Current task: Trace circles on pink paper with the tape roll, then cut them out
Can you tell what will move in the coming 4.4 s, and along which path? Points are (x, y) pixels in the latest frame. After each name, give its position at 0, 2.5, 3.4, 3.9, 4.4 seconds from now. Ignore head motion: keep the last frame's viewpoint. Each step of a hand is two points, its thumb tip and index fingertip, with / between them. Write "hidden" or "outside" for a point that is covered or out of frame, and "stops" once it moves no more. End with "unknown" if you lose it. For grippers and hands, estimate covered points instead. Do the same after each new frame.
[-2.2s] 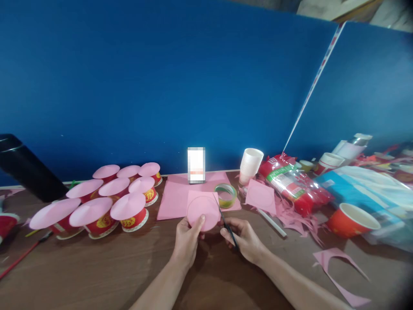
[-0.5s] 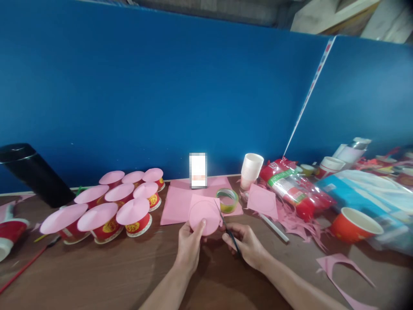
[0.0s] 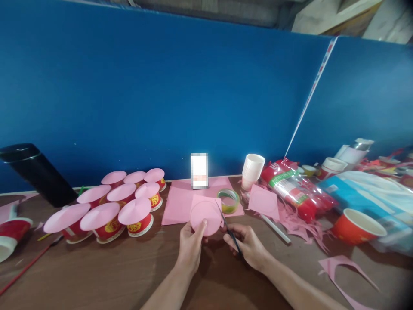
pink paper piece with traced circle: (206, 216) hidden hidden (216, 219) (216, 219)

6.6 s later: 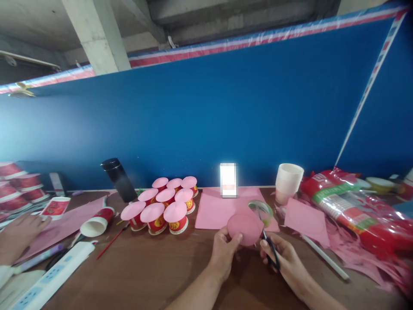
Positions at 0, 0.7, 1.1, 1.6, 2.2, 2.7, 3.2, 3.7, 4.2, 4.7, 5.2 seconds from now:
pink paper piece with traced circle: (245, 227) (248, 229) (244, 227) (245, 227) (245, 228) (239, 221) stops
right hand: (258, 242)/(263, 251) (257, 245)/(262, 249) (259, 243)/(262, 252) (260, 241)/(261, 248) (262, 236)/(259, 232) (260, 243)/(255, 237) (259, 246)/(255, 243) (258, 247)/(256, 246) (256, 247)/(253, 244) (255, 247)/(253, 245) (257, 247)/(253, 241)

